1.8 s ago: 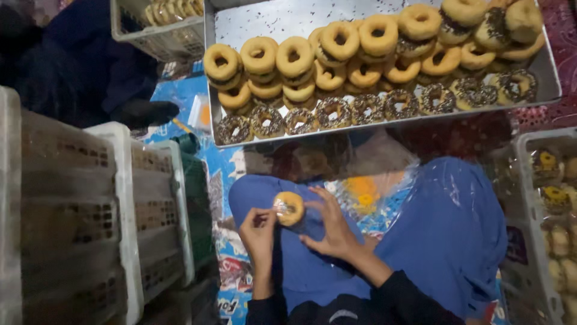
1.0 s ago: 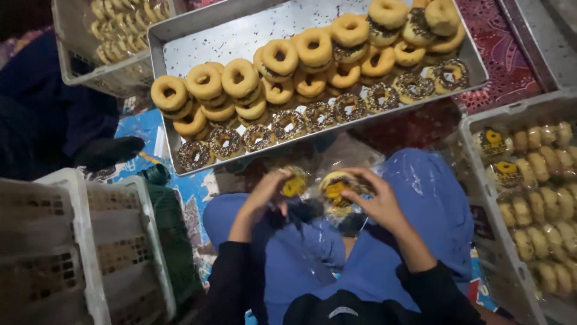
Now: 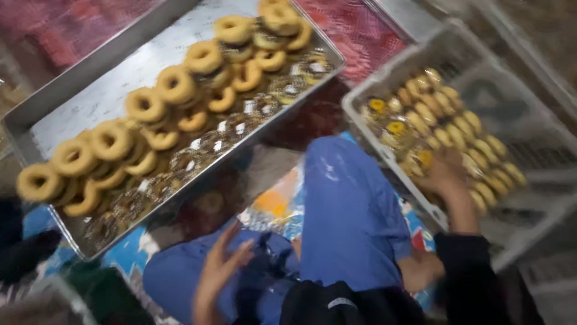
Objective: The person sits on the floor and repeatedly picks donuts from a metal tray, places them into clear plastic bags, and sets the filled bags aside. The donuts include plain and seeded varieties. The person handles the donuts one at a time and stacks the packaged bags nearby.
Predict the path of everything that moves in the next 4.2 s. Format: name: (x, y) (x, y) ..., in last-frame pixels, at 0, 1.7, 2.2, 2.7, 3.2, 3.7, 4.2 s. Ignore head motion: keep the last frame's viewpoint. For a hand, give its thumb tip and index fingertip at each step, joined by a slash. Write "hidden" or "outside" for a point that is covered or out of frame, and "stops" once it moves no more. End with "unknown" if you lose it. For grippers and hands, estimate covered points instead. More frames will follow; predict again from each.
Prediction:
bagged sprinkled donut: (419, 161) (403, 175) stops
sprinkled donut: (281, 18) (281, 18) (253, 164) (185, 238) (221, 235) (263, 281) (261, 293)
clear plastic bag with yellow logo: hidden (194, 221) (190, 219) (167, 241) (208, 238) (256, 282) (256, 293)
left hand: (250, 249)/(235, 221) (165, 220)/(171, 214) (164, 225)/(171, 211) (160, 247)/(153, 222) (198, 240)/(194, 230) (238, 266)/(245, 257) (233, 278)/(241, 279)
right hand: (407, 180)/(440, 148) (236, 134)/(232, 121) (243, 169)/(245, 116) (194, 269)/(172, 248) (223, 266)/(197, 261) (223, 267)/(217, 252) (223, 288)/(206, 279)

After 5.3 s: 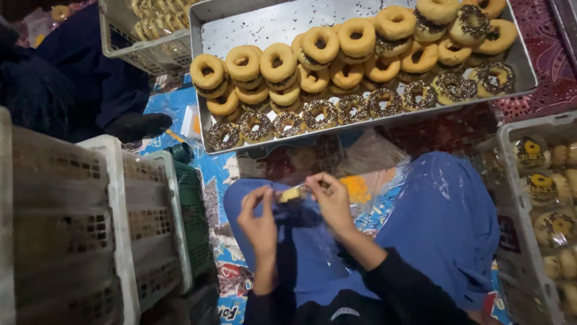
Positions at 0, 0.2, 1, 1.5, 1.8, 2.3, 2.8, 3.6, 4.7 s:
sprinkled donut: (290, 194) (287, 224) (316, 159) (312, 161) stops
sprinkled donut: (395, 22) (395, 22) (395, 22) (395, 22) (354, 41) (332, 190) (333, 220) (294, 221) (291, 233)
clear plastic bag with yellow logo: (290, 194) (287, 227) (316, 159) (312, 161) stops
clear plastic bag with yellow logo: hidden hidden hidden (315, 164) (276, 178) (318, 180) (330, 218) (291, 216) (291, 229)
left hand: (269, 195)/(271, 196) (271, 223)/(269, 228) (333, 170)/(323, 167) (299, 154)/(310, 150) (256, 174)/(267, 168) (289, 171)/(295, 154) (294, 181)/(292, 166) (276, 206)/(282, 193) (276, 199)/(274, 205)
right hand: (312, 187)/(310, 191) (302, 223)/(305, 230) (363, 186)/(359, 181) (335, 180)/(331, 155) (343, 53)/(355, 24) (337, 209)/(376, 163) (335, 214)/(328, 201) (406, 177)/(419, 162) (295, 196)/(295, 200)

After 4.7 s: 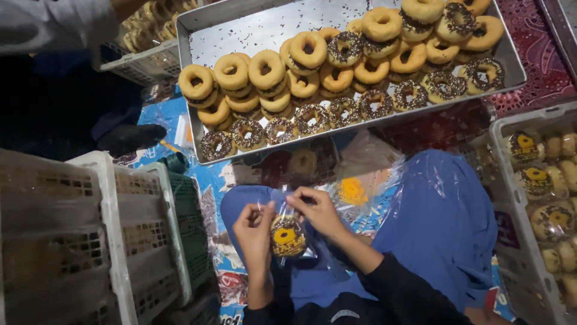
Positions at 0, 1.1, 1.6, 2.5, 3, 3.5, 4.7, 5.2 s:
sprinkled donut: (287, 237) (306, 170) stops
clear plastic bag with yellow logo: (287, 233) (306, 170) stops
clear plastic bag with yellow logo: hidden hidden hidden (347, 190) (350, 193) (354, 198) (250, 156) (255, 153)
left hand: (270, 204)/(269, 210) (298, 177)/(287, 171) (334, 210)/(331, 203) (333, 210)/(331, 204) (336, 200)/(338, 196) (349, 180)/(349, 186) (225, 148)/(232, 139) (230, 149)/(240, 140)
right hand: (289, 199)/(290, 204) (350, 181)/(357, 180) (350, 178)/(354, 173) (356, 176)/(366, 166) (358, 180)/(361, 174) (363, 218)/(356, 201) (293, 148)/(293, 135) (308, 71)/(318, 26)

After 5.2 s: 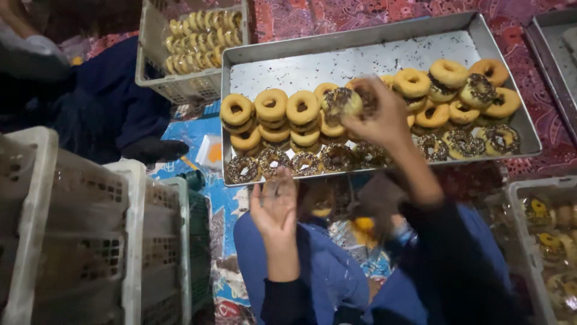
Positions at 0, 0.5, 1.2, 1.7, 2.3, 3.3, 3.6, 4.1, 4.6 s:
sprinkled donut: (319, 203) (319, 203) (319, 203) (319, 203) (319, 203) (319, 203) (319, 203) (337, 220) (432, 295)
sprinkled donut: (342, 104) (310, 219) (370, 305) (321, 274) (313, 274) (294, 295) (319, 287) (388, 252) (439, 295)
clear plastic bag with yellow logo: (319, 203) (319, 203) (319, 203) (319, 203) (319, 203) (319, 203) (319, 203) (337, 220) (432, 295)
clear plastic bag with yellow logo: (278, 191) (306, 217) (375, 309) (322, 273) (313, 274) (294, 297) (320, 287) (391, 252) (444, 296)
left hand: (255, 185)/(266, 177) (296, 217)/(298, 191) (356, 265)/(362, 270) (309, 252)/(318, 242) (290, 242)/(295, 242) (273, 306)/(269, 304) (297, 274)/(294, 275) (338, 235)/(345, 212) (405, 268)/(415, 270)
right hand: (342, 126)/(355, 89) (335, 258)/(343, 229) (373, 286)/(362, 267) (410, 200)/(415, 198) (315, 256)/(313, 231) (309, 300)/(313, 298) (328, 293)/(322, 273) (389, 261)/(389, 239) (458, 321)/(482, 259)

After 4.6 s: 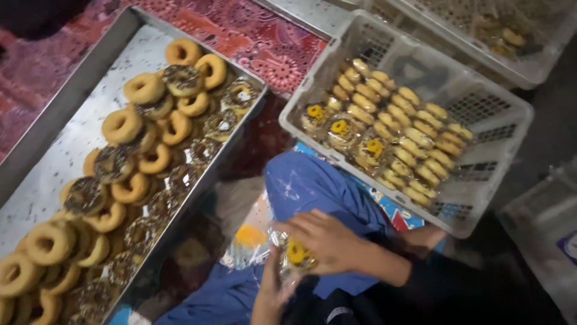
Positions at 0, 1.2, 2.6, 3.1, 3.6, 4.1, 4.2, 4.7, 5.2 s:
sprinkled donut: hidden (205, 250) (416, 214) (416, 214) (416, 214) (416, 214) (416, 214) (416, 214) hidden
sprinkled donut: (298, 252) hidden (389, 189) stops
clear plastic bag with yellow logo: hidden (205, 250) (416, 214) (416, 214) (416, 214) (416, 214) (416, 214) (416, 214) hidden
clear plastic bag with yellow logo: (298, 252) hidden (389, 189) stops
clear plastic bag with yellow logo: hidden hidden hidden hidden (254, 234) (247, 239) (244, 249) (224, 252) (155, 252)
left hand: (272, 250)/(289, 235) (221, 261)/(203, 255) outside (222, 289)/(210, 285) (237, 241)/(232, 245) (250, 256)/(242, 255) (260, 270)/(242, 269) (220, 262)/(232, 258) (195, 297)/(161, 283)

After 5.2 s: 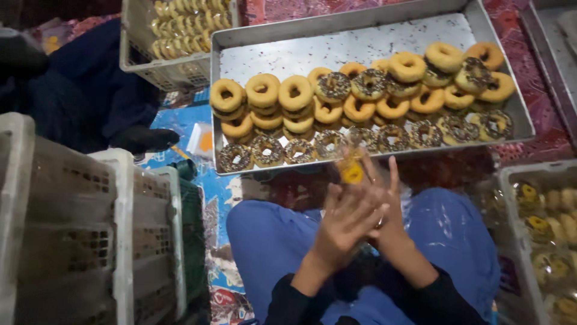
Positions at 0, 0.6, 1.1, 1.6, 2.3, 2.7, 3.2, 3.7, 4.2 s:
sprinkled donut: (296, 92) (292, 98) (298, 202) (346, 272) (300, 250) (322, 239) (318, 255) (297, 261) (281, 244)
clear plastic bag with yellow logo: (352, 170) (234, 175) (290, 198) (344, 269) (298, 246) (320, 237) (318, 253) (297, 259) (281, 246)
left hand: (369, 230)/(363, 198) (213, 177)/(223, 169) (280, 201)/(276, 175) (330, 238)/(338, 229) (287, 235)/(289, 220) (295, 239)/(290, 217) (298, 224)/(308, 228) (277, 222)/(283, 227) (264, 245)/(262, 248)
right hand: (340, 206)/(336, 177) (293, 114)/(280, 77) (316, 226)/(326, 187) (343, 251)/(338, 231) (393, 195)/(397, 176) (314, 243)/(328, 195) (326, 232)/(316, 215) (305, 230)/(305, 235) (300, 241)/(299, 244)

